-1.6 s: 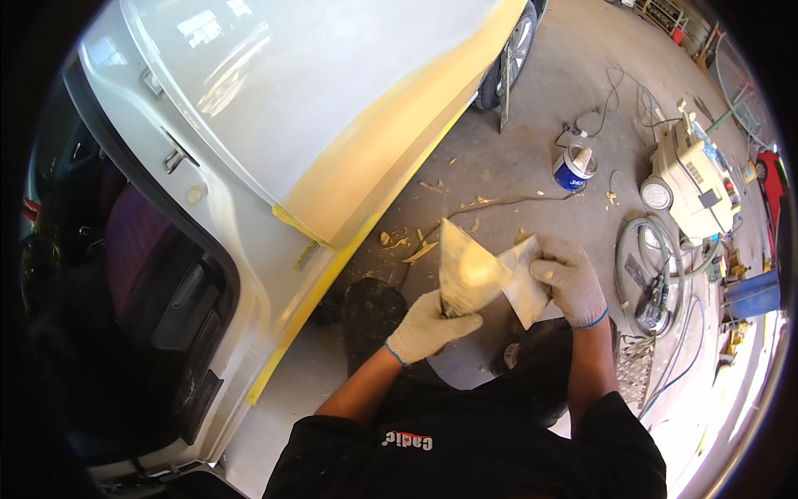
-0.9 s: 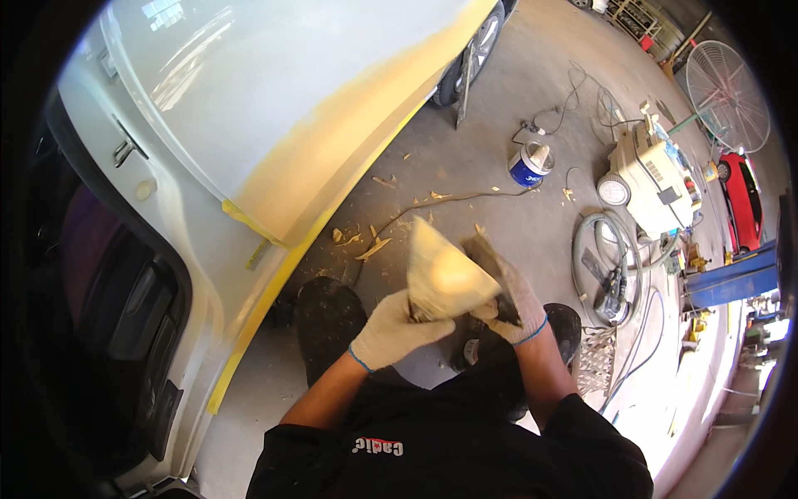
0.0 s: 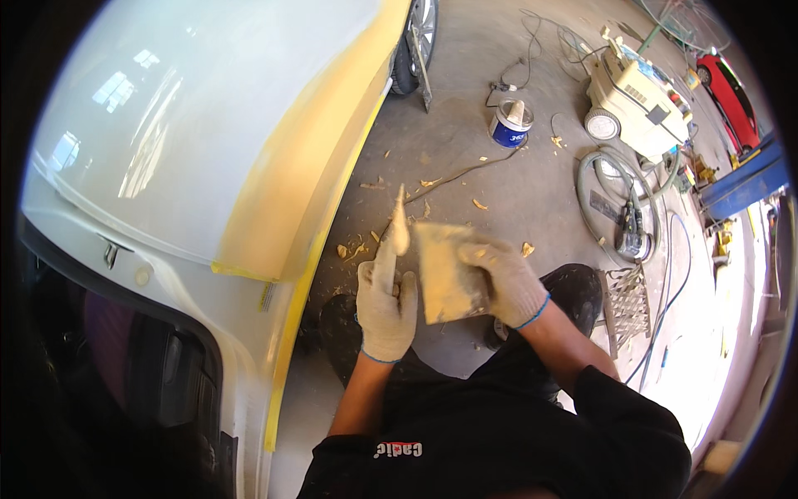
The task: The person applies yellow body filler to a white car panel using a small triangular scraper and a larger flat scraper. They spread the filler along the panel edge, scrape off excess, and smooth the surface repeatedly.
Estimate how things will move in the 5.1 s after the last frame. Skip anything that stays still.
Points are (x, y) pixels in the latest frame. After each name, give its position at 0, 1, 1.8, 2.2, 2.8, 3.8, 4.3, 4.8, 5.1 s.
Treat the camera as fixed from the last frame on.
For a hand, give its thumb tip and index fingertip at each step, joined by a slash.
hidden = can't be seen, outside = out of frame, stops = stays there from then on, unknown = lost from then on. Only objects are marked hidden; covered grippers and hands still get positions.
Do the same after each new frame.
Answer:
triangular putty knife with handle: (395, 235) (398, 193) hidden hidden (428, 149) stops
small rectangular metal scraper: (449, 272) (553, 139) (487, 66) (433, 58) (396, 70) (391, 72) (390, 74) (384, 79) (396, 81)
left hand: (409, 273)/(391, 252) (394, 219)/(381, 221) (451, 113)/(447, 109) (453, 64)/(449, 75) (408, 83)/(404, 86) (400, 86)/(402, 92) (401, 89)/(403, 94) (393, 96)/(398, 101) (405, 94)/(409, 100)
right hand: (467, 251)/(448, 244) (562, 130)/(552, 128) (496, 63)/(486, 59) (449, 70)/(441, 63) (412, 79)/(405, 73) (406, 82)/(399, 77) (407, 85)/(398, 80) (401, 89)/(392, 85) (411, 91)/(403, 87)

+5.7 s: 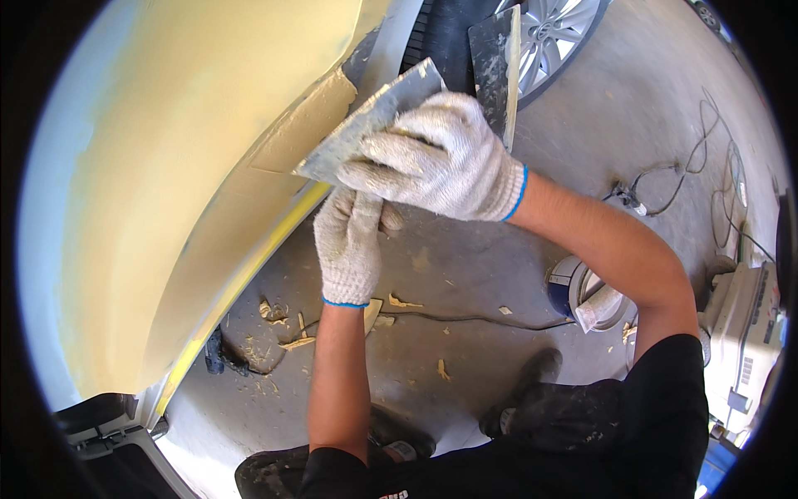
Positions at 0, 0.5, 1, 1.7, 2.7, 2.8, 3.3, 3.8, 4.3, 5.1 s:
small rectangular metal scraper: (368, 128) (381, 104) (335, 104) (327, 106) (334, 143) (350, 149) (338, 167) (328, 164) (340, 134) (346, 190)
left hand: (370, 180)/(388, 193) (381, 151)/(392, 169) (343, 161)/(360, 179) (337, 165)/(354, 190) (342, 183)/(356, 199) (353, 189)/(365, 205) (344, 196)/(351, 208) (334, 200)/(341, 209) (352, 178)/(361, 193) (342, 225)/(348, 235)
right hand: (391, 183)/(352, 175) (404, 147)/(363, 144) (365, 158)/(328, 154) (359, 157)/(320, 153) (364, 178)/(328, 172) (370, 185)/(339, 180) (354, 198)/(327, 197) (347, 209)/(319, 205) (366, 177)/(335, 176) (356, 229)/(335, 224)

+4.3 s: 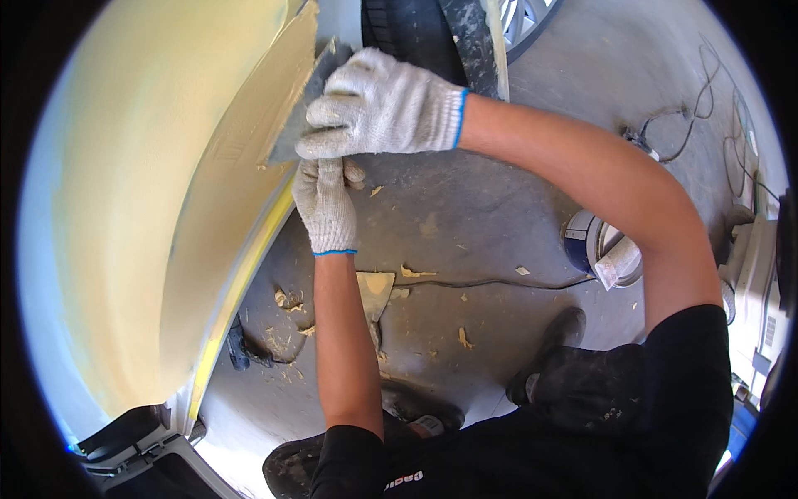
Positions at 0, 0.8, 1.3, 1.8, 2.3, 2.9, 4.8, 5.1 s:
small rectangular metal scraper: (305, 107) (329, 165) (302, 167) (316, 169) (406, 215) (471, 283) (479, 296) (482, 310)
left hand: (336, 152)/(348, 166) (336, 202)/(345, 211) (309, 202)/(315, 205) (320, 210)/(329, 209) (415, 227)/(422, 244) (416, 225)/(409, 245) (494, 290)/(494, 282) (509, 316)/(509, 304)
right hand: (347, 148)/(314, 152) (349, 203)/(327, 201) (317, 216)/(281, 210) (320, 227)/(297, 214) (442, 247)/(428, 228) (497, 228)/(502, 219) (619, 394)/(634, 371) (637, 386)/(645, 377)

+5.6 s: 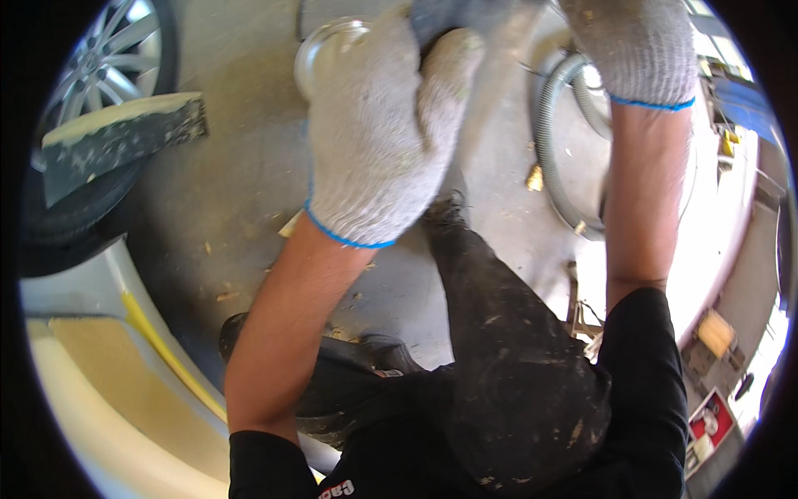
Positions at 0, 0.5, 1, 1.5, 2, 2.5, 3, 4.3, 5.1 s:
long flat steel scraper: (480, 25) (196, 114) (203, 80) (178, 97) (188, 328) (157, 312) (106, 348) (111, 355) (119, 362)
right hand: outside (358, 197)/(336, 158) (220, 87)/(228, 70) (185, 101)/(200, 79) (202, 293)/(203, 284) (152, 271)/(144, 282) (109, 328)/(104, 357) (98, 306)/(106, 350) (113, 326)/(121, 370)

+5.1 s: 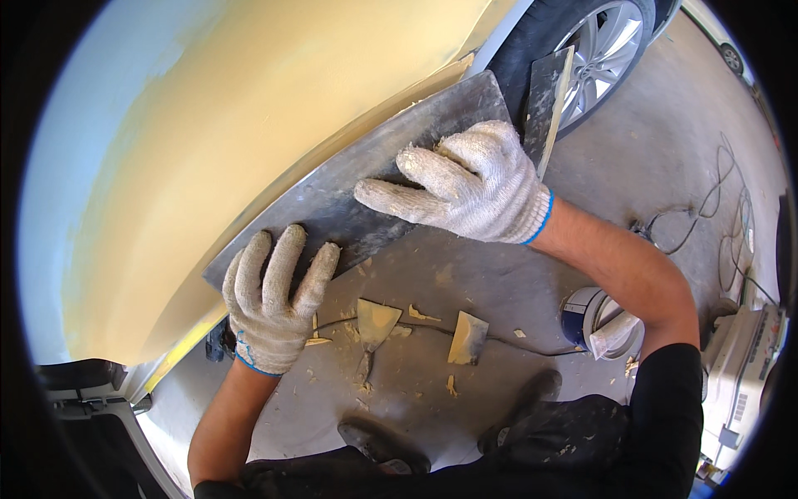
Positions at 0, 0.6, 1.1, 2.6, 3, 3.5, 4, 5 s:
long flat steel scraper: (362, 181) (367, 172) (364, 164) (364, 162) (364, 164) (363, 161) (376, 187) (392, 209)
left hand: (305, 274)/(331, 246) (319, 261)/(351, 226) (314, 247)/(343, 216) (310, 250)/(342, 216) (309, 252)/(342, 217) (308, 248)/(340, 216) (336, 246)/(356, 223) (353, 283)/(388, 255)
right hand: (425, 181)/(368, 195) (448, 162)/(386, 166) (431, 152)/(381, 164) (428, 146)/(380, 162) (434, 152)/(378, 158) (424, 143)/(378, 162) (419, 173)/(385, 186) (495, 235)/(469, 206)

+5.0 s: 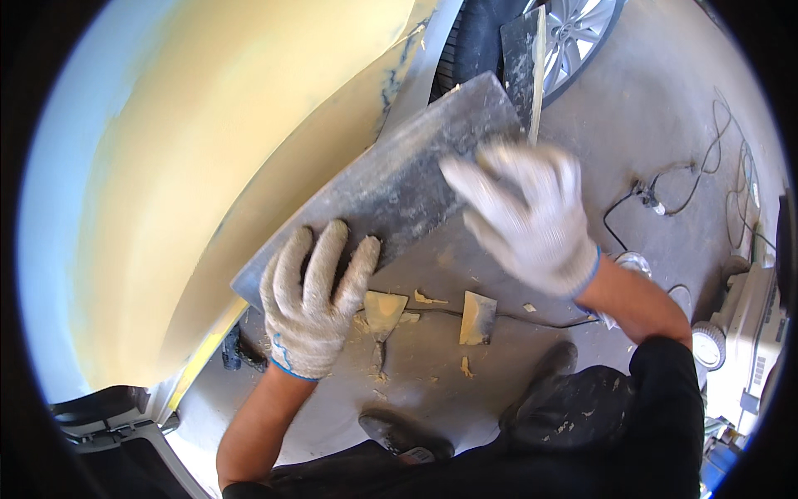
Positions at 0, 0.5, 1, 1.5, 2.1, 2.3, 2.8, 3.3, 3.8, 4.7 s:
long flat steel scraper: (380, 193) (405, 183) (370, 144) (368, 152) (356, 144) (355, 142) (359, 149) (355, 142) (351, 151) (376, 204)
left hand: (350, 273)/(380, 242) (360, 271)/(382, 241) (305, 245)/(339, 210) (312, 248)/(345, 214) (299, 245)/(335, 207) (303, 239)/(336, 204) (300, 252)/(334, 213) (295, 247)/(330, 207) (307, 237)/(336, 207) (330, 274)/(351, 251)
right hand: (489, 209)/(454, 181) (496, 162)/(481, 182) (459, 112)/(441, 114) (458, 118)/(444, 126) (454, 106)/(440, 107) (452, 105)/(439, 105) (463, 109)/(446, 109) (458, 106)/(443, 103) (450, 112)/(439, 112) (445, 174)/(437, 174)

